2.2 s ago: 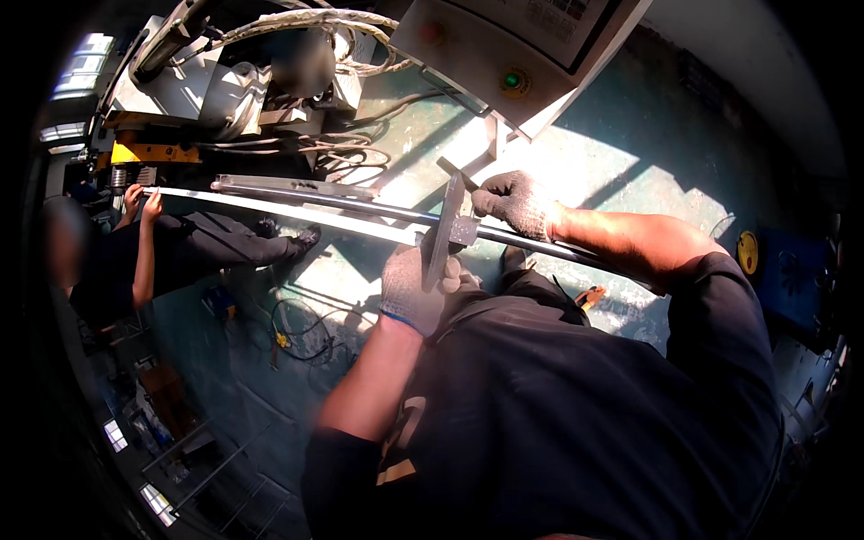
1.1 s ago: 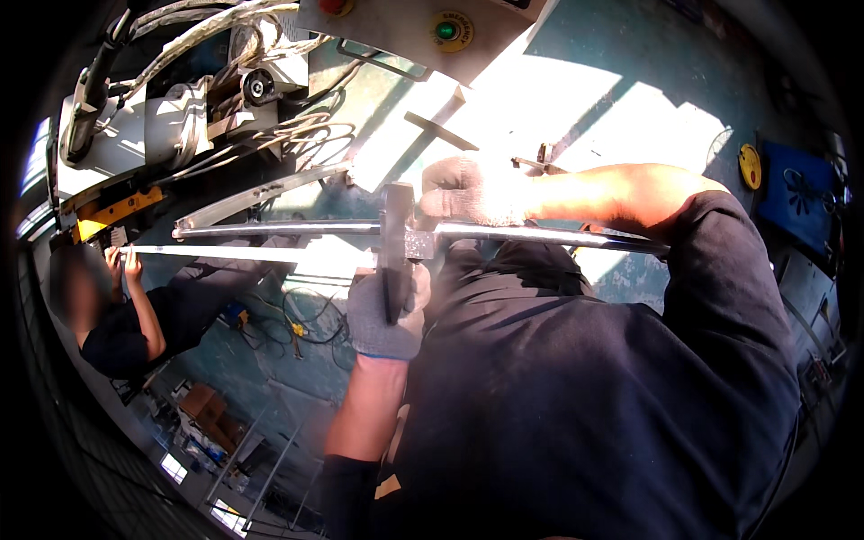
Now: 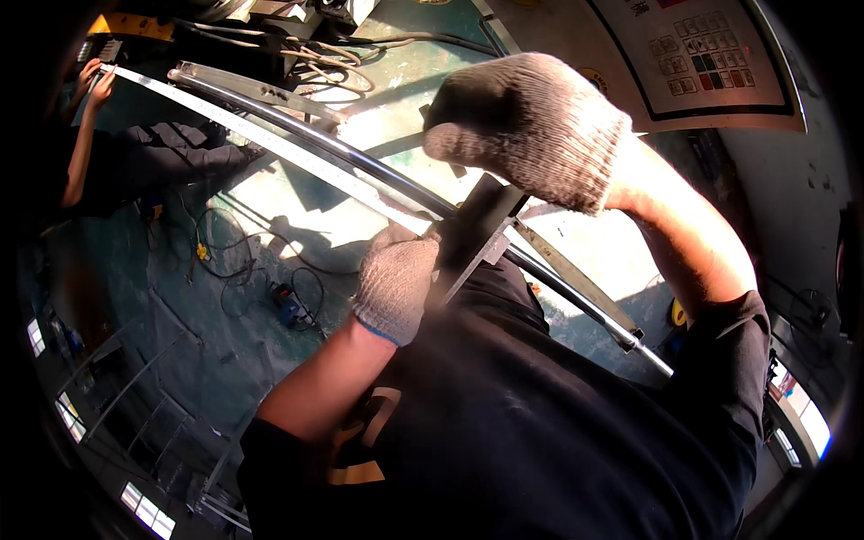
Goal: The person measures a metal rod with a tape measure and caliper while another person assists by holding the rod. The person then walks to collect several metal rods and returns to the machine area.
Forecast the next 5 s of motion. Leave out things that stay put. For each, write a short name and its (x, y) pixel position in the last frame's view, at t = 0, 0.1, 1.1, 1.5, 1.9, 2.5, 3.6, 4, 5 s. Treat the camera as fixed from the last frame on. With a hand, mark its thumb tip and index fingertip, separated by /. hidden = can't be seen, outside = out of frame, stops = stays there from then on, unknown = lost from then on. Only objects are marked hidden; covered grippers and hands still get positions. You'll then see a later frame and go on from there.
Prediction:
green tape measure: (277, 144) (273, 140) (274, 153) (285, 170) (278, 163) (282, 163) (299, 150) stops
metal hex key: hidden hidden (519, 210) (517, 209) (517, 209) (517, 209) (471, 205) (470, 210) (508, 202)
metal stop plate with clamp block: (479, 236) (479, 236) (479, 236) (461, 235) (459, 237) (458, 241) (449, 240) stops
left hand: (441, 236)/(433, 244) (437, 237)/(438, 235) (400, 236)/(407, 242) (382, 235)/(381, 232) (389, 244)/(390, 233) (394, 269)/(407, 231) (415, 231)/(417, 228) (409, 239)/(412, 240) (397, 227)/(412, 232)
right hand: (443, 147)/(462, 126) (378, 189)/(409, 164) (537, 222)/(540, 211) (496, 258)/(501, 241) (495, 277)/(501, 225) (488, 263)/(490, 231) (483, 206)/(479, 206) (483, 214)/(475, 206) (489, 253)/(488, 233)

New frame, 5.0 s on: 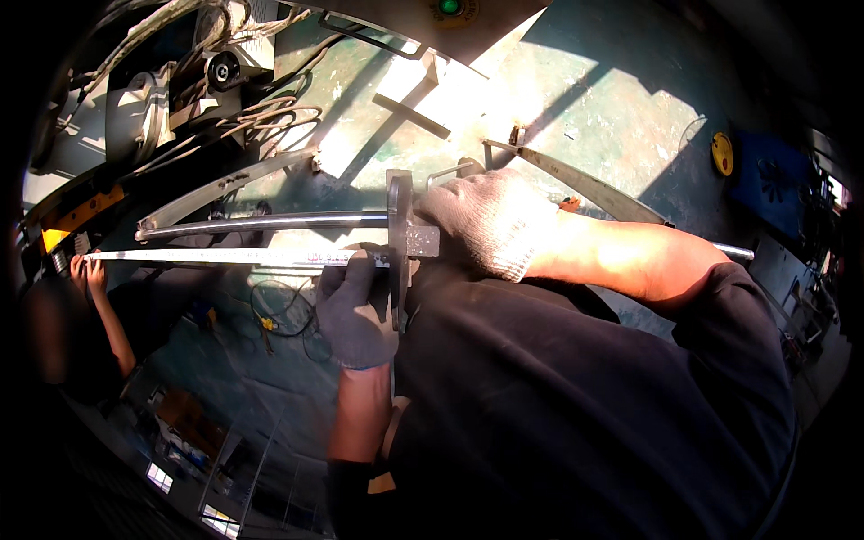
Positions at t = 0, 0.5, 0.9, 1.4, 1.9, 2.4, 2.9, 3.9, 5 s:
metal hex key: (445, 173) (449, 172) (451, 172) (454, 171) (450, 172) (465, 170) (468, 175) (426, 183) (445, 178)
metal stop plate with clamp block: (404, 243) (419, 239) (420, 235) (408, 237) stops
left hand: (359, 256)/(375, 251) (409, 265)/(396, 261) (411, 263)/(394, 261) (402, 266)/(387, 262) (394, 267)/(386, 255) (408, 264)/(391, 263) (405, 264)/(386, 262) (382, 261)/(376, 254) (363, 256)/(367, 247)
right hand: (453, 231)/(443, 212) (455, 249)/(433, 205) (456, 244)/(430, 199) (458, 159)/(448, 144) (471, 188)/(472, 178) (469, 170)/(488, 175) (508, 190)/(506, 181) (432, 183)/(430, 180) (459, 172)/(475, 179)

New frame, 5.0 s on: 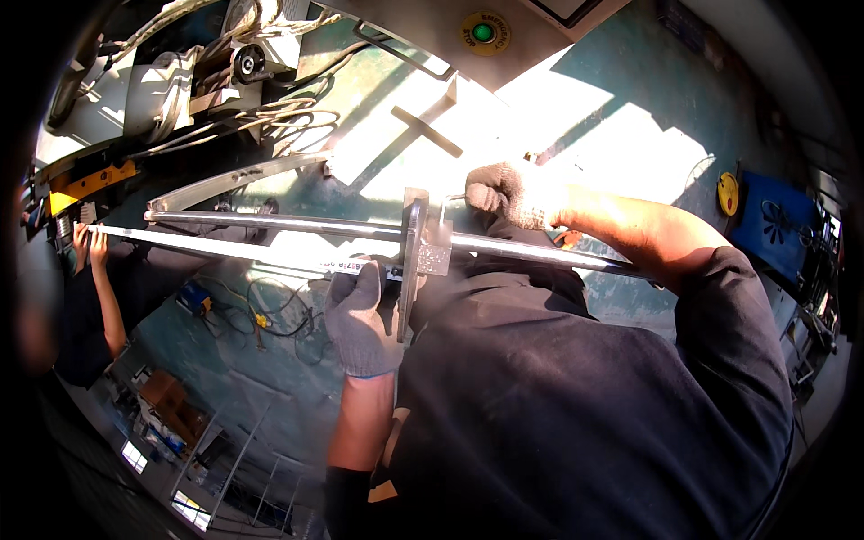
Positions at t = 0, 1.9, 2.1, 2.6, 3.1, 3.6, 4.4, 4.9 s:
green tape measure: (250, 251) (191, 250) (185, 253) (174, 247) (178, 247) (173, 276) (177, 317) (169, 299)
metal hex key: (456, 198) (494, 160) (487, 159) (484, 160) (486, 161) (467, 85) (35, 254) hidden
left hand: (371, 266)/(375, 258) (405, 240)/(403, 269) (403, 242)/(401, 271) (407, 236)/(401, 264) (407, 236)/(404, 260) (384, 265)/(393, 270) (196, 311)/(196, 306) (187, 320)/(188, 316)
right hand: (470, 194)/(485, 203) (511, 183)/(511, 172) (508, 182)/(509, 172) (506, 180)/(508, 171) (506, 183)/(504, 173) (488, 139)/(480, 115) (43, 259)/(48, 242) unknown

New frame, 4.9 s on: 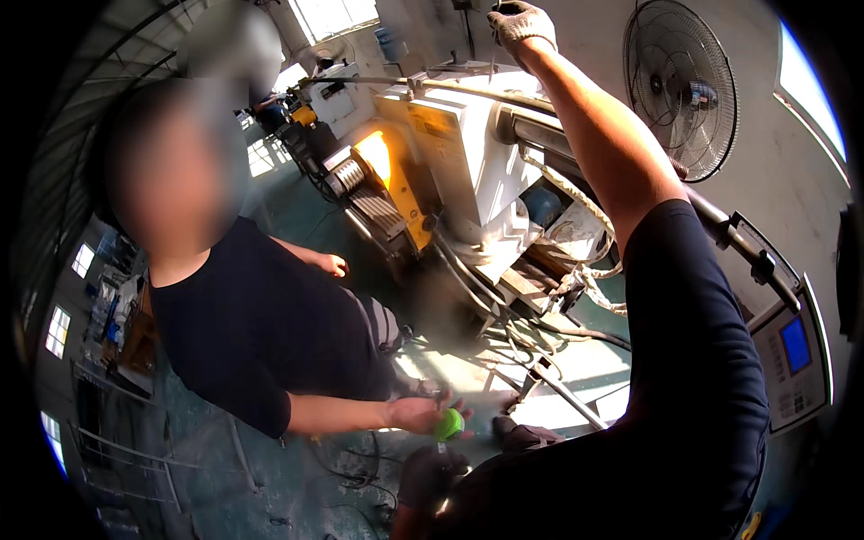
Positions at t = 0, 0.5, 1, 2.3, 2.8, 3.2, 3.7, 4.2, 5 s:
green tape measure: (448, 425) (423, 390) (374, 341) (272, 401) (453, 35) (424, 31) (239, 220) (237, 305) (221, 283)
left hand: (457, 463)/(457, 459) (427, 408)/(435, 409) (367, 381)/(375, 382) (336, 332)/(334, 333) (342, 326)/(344, 326) (339, 309)/(342, 309) (259, 267)/(275, 257) (235, 300)/(247, 298) (220, 284)/(226, 283)
right hand: (494, 12)/(502, 10) (466, 63)/(468, 60) (362, 177)/(365, 169) (260, 298)/(221, 252) (427, 54)/(453, 39) (400, 42)/(424, 42) (241, 244)/(236, 217) (235, 307)/(230, 297) (221, 280)/(215, 276)

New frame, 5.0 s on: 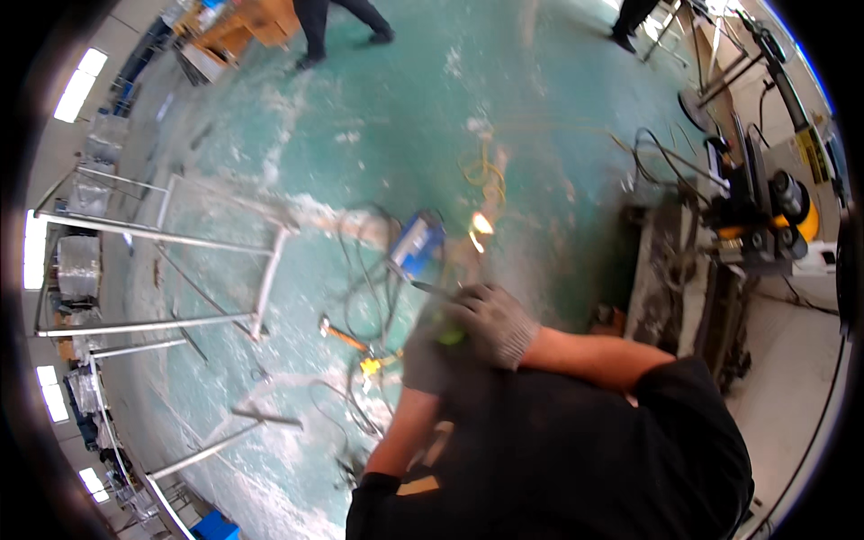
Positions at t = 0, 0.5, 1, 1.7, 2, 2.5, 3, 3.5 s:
green tape measure: (450, 333) (484, 161) (462, 60) outside outside outside hidden hidden
left hand: (443, 328)/(454, 305) (480, 140)/(490, 133) (450, 47)/(463, 51) outside outside outside outside outside
right hand: (457, 344)/(449, 308) (486, 168)/(484, 141) (468, 62)/(464, 47) outside outside outside outside outside

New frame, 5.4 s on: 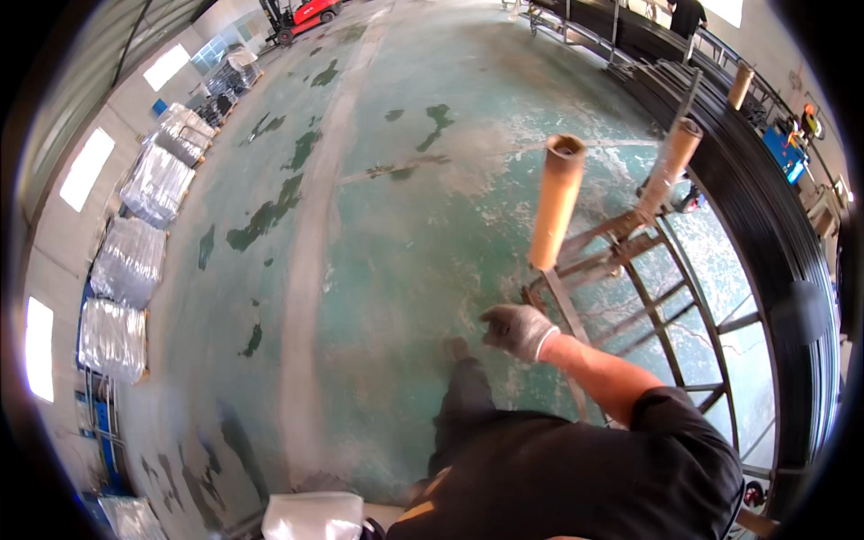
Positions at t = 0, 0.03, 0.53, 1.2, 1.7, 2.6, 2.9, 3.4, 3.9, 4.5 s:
left hand: (435, 469)/(433, 472) (433, 455)/(430, 457) (334, 181)/(333, 185) (348, 110)/(347, 113) (357, 54)/(357, 59) (360, 26)/(360, 29) (361, 25)/(361, 27) (360, 11)/(361, 13) (359, 8)/(359, 10) (363, 2)/(363, 3)
right hand: (489, 340)/(489, 323) (478, 314)/(478, 299) (442, 137)/(450, 139) (420, 52)/(427, 54) (396, 27)/(401, 29) (396, 13)/(399, 14) (385, 0)/(387, 1) (395, 8)/(397, 9) outside outside

